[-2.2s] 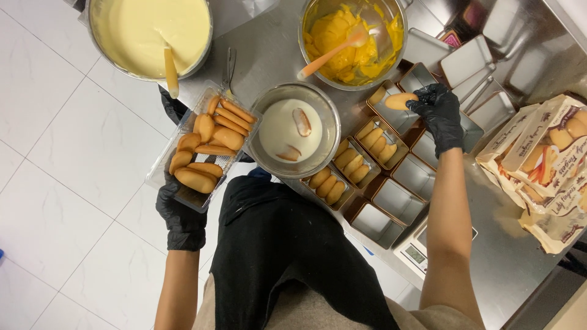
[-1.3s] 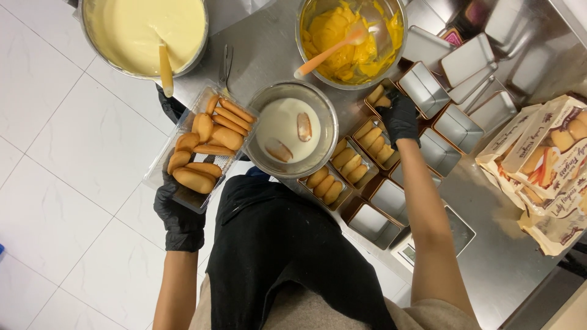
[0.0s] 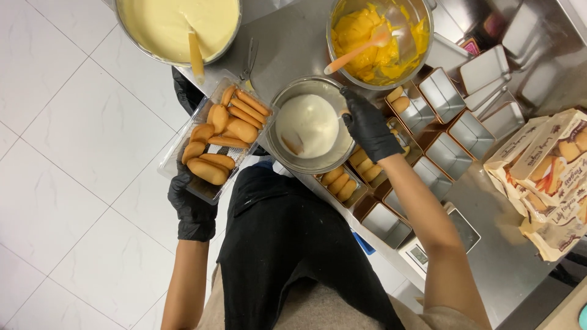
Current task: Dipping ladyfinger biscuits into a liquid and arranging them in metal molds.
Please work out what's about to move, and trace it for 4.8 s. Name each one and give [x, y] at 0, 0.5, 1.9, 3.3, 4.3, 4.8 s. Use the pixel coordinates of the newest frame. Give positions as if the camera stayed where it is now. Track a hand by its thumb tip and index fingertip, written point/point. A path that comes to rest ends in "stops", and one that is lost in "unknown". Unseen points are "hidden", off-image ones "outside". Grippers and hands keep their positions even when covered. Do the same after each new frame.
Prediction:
ladyfinger biscuit: [345, 115] [340, 118] [422, 108] [409, 116] stops
ladyfinger biscuit: [293, 143] [293, 143] [293, 143] [294, 135] [314, 111] [319, 111]
right hand: [343, 115]/[342, 92] [339, 117]/[342, 101] [426, 110]/[434, 96] [298, 140]/[300, 131] [319, 122]/[314, 104] [323, 120]/[321, 99]

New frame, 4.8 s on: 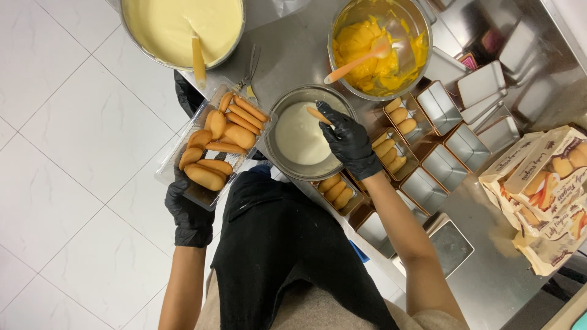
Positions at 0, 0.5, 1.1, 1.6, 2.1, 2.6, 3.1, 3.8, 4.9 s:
ladyfinger biscuit: [320, 116] [330, 128] [325, 119] [328, 132] [330, 124] [325, 133] [328, 129] [323, 133] [321, 139]
right hand: [323, 125]/[322, 104] [328, 130]/[325, 114] [327, 131]/[329, 108] [325, 136]/[323, 119] [326, 137]/[329, 116] [334, 130]/[328, 114] [320, 138]/[324, 115] [324, 137]/[315, 118] [315, 147]/[310, 125]

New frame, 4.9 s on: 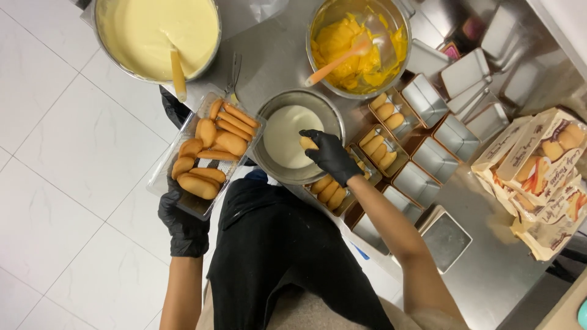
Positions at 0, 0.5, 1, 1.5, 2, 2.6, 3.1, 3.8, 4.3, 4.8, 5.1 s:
ladyfinger biscuit: [309, 143] [312, 126] [400, 107] hidden hidden hidden hidden hidden hidden hidden hidden
right hand: [305, 151]/[299, 130] [306, 139]/[305, 114] [402, 111]/[400, 93] [388, 128]/[383, 122] [374, 123]/[369, 109] [377, 118]/[373, 112] [390, 126]/[390, 124] [395, 131]/[394, 128] [394, 131]/[399, 135] [395, 132]/[399, 136] [401, 136]/[399, 134]

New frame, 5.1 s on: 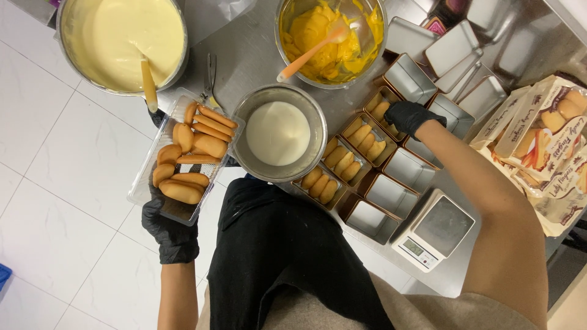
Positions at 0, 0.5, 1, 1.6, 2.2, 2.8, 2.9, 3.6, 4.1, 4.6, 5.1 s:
clear plastic tray of ladyfingers: [187, 157] [187, 157] [189, 155] [188, 154] [190, 152] [188, 152] [193, 152] [232, 154] stops
left hand: [156, 201]/[159, 165] [157, 200]/[159, 167] [155, 198]/[160, 167] [156, 196]/[161, 164] [160, 194]/[165, 162] [156, 195]/[162, 162] [162, 194]/[166, 162] [210, 187]/[212, 150] [206, 187]/[205, 149] [210, 184]/[207, 149] [210, 183]/[209, 147]
right hand: [394, 122]/[392, 120] [394, 123]/[394, 121] [393, 120]/[394, 119] [402, 121]/[397, 119] [397, 128]/[393, 120] [397, 125]/[392, 121] [395, 123]/[389, 116] [249, 158]/[239, 118] [254, 150]/[240, 109] [239, 161]/[230, 126] [236, 161]/[226, 132]

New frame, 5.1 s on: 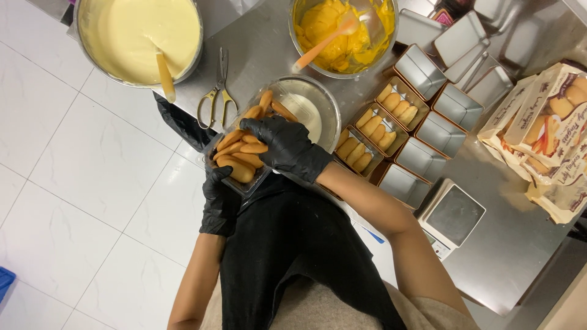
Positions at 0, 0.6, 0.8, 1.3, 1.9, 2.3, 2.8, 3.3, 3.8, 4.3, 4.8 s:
clear plastic tray of ladyfingers: [248, 144] [217, 138] [215, 139] [209, 139] [208, 140] [208, 141] [207, 142] [218, 146] [216, 143] [208, 143] [209, 141]
ladyfinger biscuit: hidden [304, 129] [296, 130] [300, 127] [300, 127] [300, 127] [300, 127] [297, 126] [295, 125] stops
ladyfinger biscuit: hidden [293, 116] [296, 114] [297, 107] [280, 126] [261, 151] stops
ladyfinger biscuit: hidden [315, 113] [315, 118] [315, 132] [308, 129] [332, 102] [325, 119] [303, 121] [244, 133] [236, 135] [238, 133]
left hand: [228, 172]/[226, 138] [195, 178]/[186, 152] [193, 180]/[183, 152] [187, 183]/[178, 151] [186, 184]/[177, 157] [187, 184]/[177, 155] [186, 186]/[177, 156] [196, 185]/[188, 154] [194, 183]/[185, 157] [186, 186]/[178, 157] [187, 185]/[179, 156]
right hand: [253, 151]/[244, 122] [298, 127]/[301, 107] [297, 125]/[300, 111] [306, 113]/[306, 103] [292, 129]/[294, 114] [319, 107]/[315, 86] [318, 115]/[312, 97] [300, 113]/[290, 96] [290, 127]/[294, 112] [294, 131]/[296, 116] [274, 137]/[270, 119]

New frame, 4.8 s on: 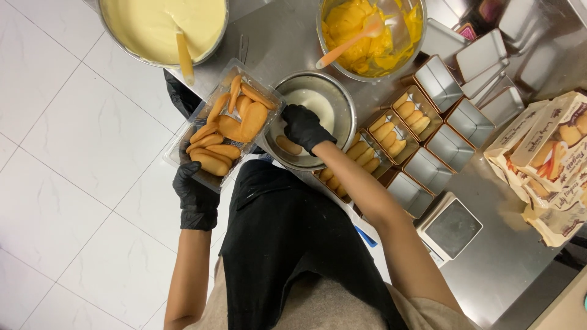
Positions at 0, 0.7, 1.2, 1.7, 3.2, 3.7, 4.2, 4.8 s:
clear plastic tray of ladyfingers: [225, 125] [224, 125] [229, 123] [237, 122] [228, 126] [219, 131] stops
ladyfinger biscuit: [306, 119] [304, 118] [327, 112] [334, 112] [419, 75] stops
ladyfinger biscuit: [289, 145] [289, 145] [289, 145] [289, 145] [315, 139] [301, 126] [298, 127] [301, 119]
ladyfinger biscuit: [254, 120] [252, 121] [258, 120] [267, 121] [258, 120] [249, 124] stops
left hand: [198, 166]/[192, 136] [197, 166]/[193, 132] [200, 163]/[197, 131] [206, 159]/[203, 128] [201, 168]/[193, 137] [193, 173]/[188, 135] [192, 171]/[189, 137] [192, 172]/[188, 139]
right hand: [286, 129]/[283, 111] [309, 119]/[307, 110] [331, 108]/[335, 107] [339, 111]/[340, 102] [298, 137]/[306, 130] [302, 129]/[303, 112] [308, 118]/[300, 112] [305, 121]/[300, 111]

